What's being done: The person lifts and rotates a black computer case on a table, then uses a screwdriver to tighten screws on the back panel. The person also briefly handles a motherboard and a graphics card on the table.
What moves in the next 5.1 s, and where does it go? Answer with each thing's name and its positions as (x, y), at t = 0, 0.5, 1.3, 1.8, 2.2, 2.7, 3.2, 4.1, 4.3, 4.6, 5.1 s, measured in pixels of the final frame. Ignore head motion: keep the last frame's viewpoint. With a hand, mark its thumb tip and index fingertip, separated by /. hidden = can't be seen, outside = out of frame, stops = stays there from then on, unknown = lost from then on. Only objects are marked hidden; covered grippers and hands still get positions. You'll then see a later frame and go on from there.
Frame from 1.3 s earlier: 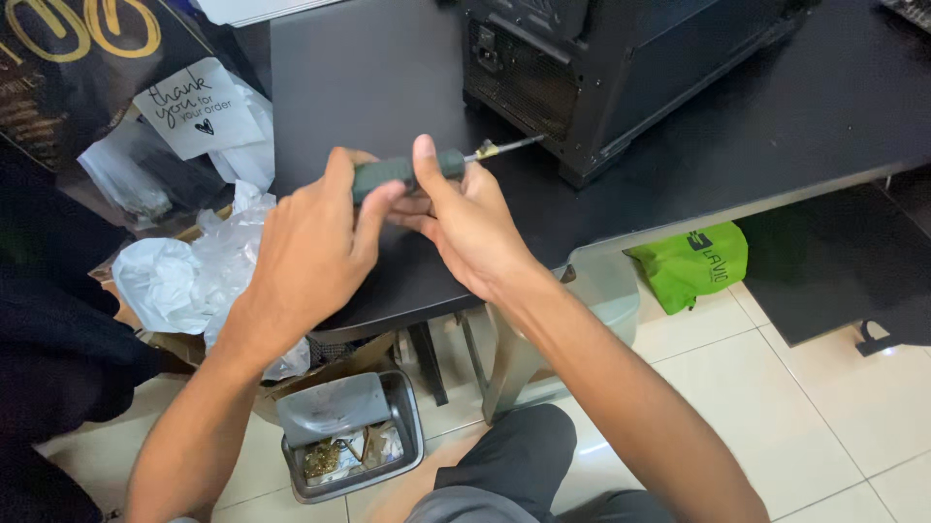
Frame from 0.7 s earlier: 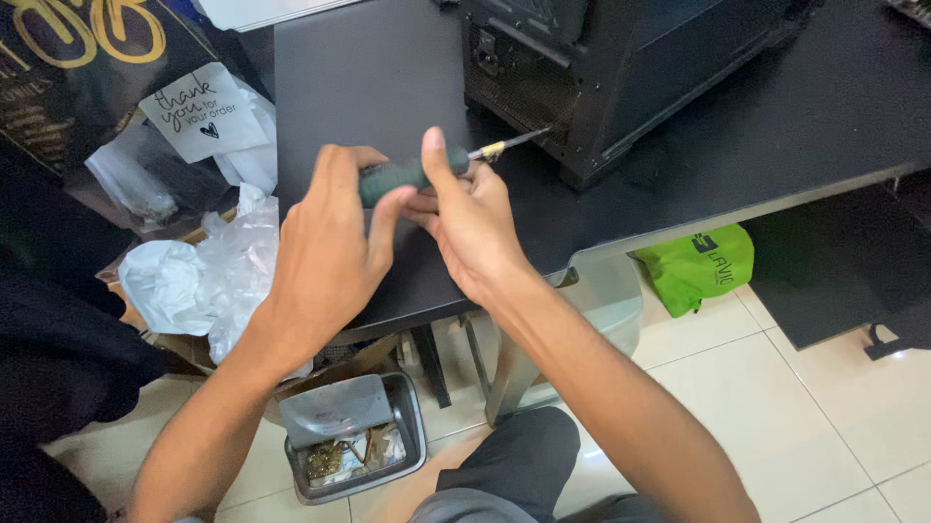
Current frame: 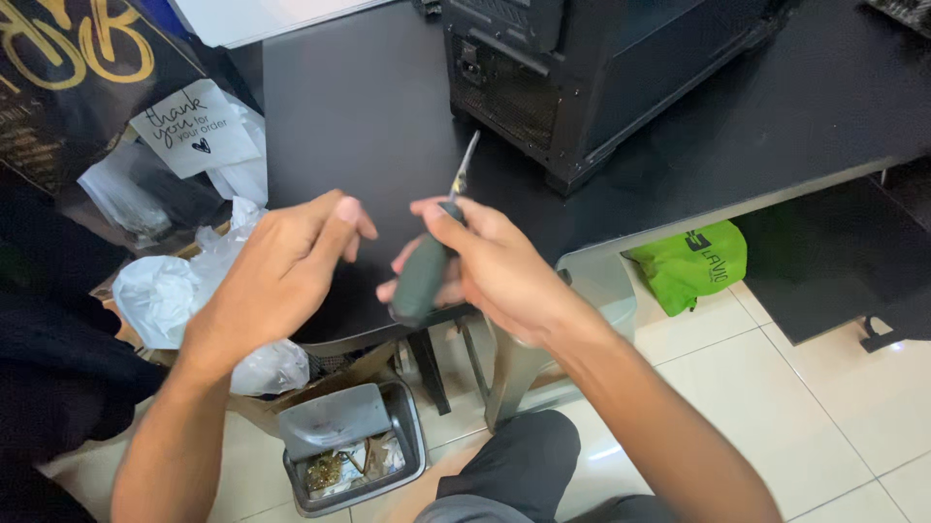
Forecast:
green-handled screwdriver: (439, 237) (462, 221) (464, 240) (499, 260) (504, 260) (523, 246) (669, 289) outside outside outside outside
left hand: (357, 203)/(365, 250) (414, 211)/(426, 195) (409, 203)/(430, 175) (470, 213)/(476, 151) (447, 174)/(466, 161) (493, 193)/(515, 154) (651, 289)/(685, 244) outside outside outside outside
right hand: (435, 211)/(412, 214) (465, 195)/(448, 208) (462, 213)/(444, 225) (483, 234)/(453, 244) (487, 233)/(455, 243) (495, 233)/(472, 222) (647, 282)/(631, 289) outside outside outside outside

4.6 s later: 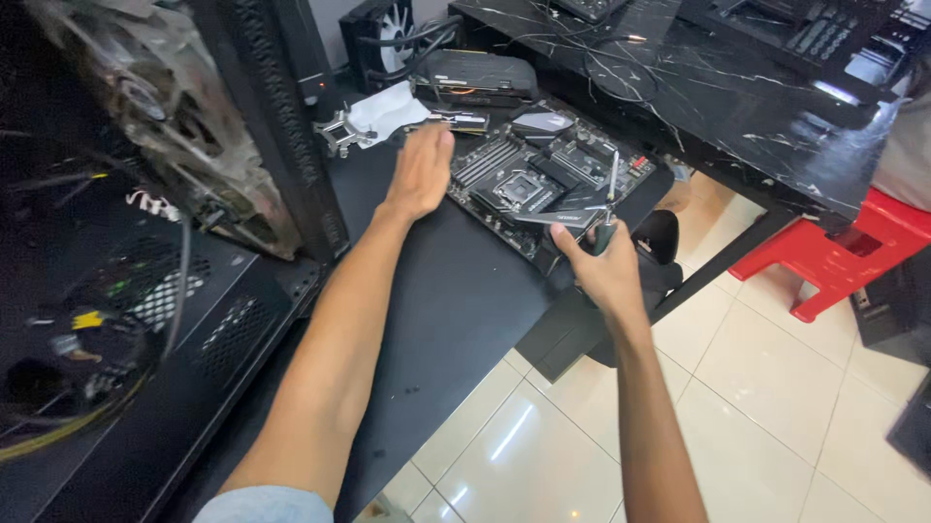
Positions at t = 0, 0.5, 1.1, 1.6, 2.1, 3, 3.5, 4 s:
green-handled screwdriver: (605, 227) (601, 222) (600, 215) (600, 216) (597, 221) outside outside outside
black computer case: (138, 261) (138, 261) (138, 261) (138, 261) (138, 261) (138, 261) (138, 261) (163, 255)
left hand: (447, 134)/(447, 129) (479, 130)/(496, 109) (472, 141)/(481, 106) (468, 131)/(464, 105) (489, 134)/(490, 109) outside outside outside
right hand: (559, 232)/(590, 242) (555, 218)/(600, 233) (554, 214)/(597, 231) (555, 214)/(592, 231) (551, 215)/(598, 232) outside outside outside

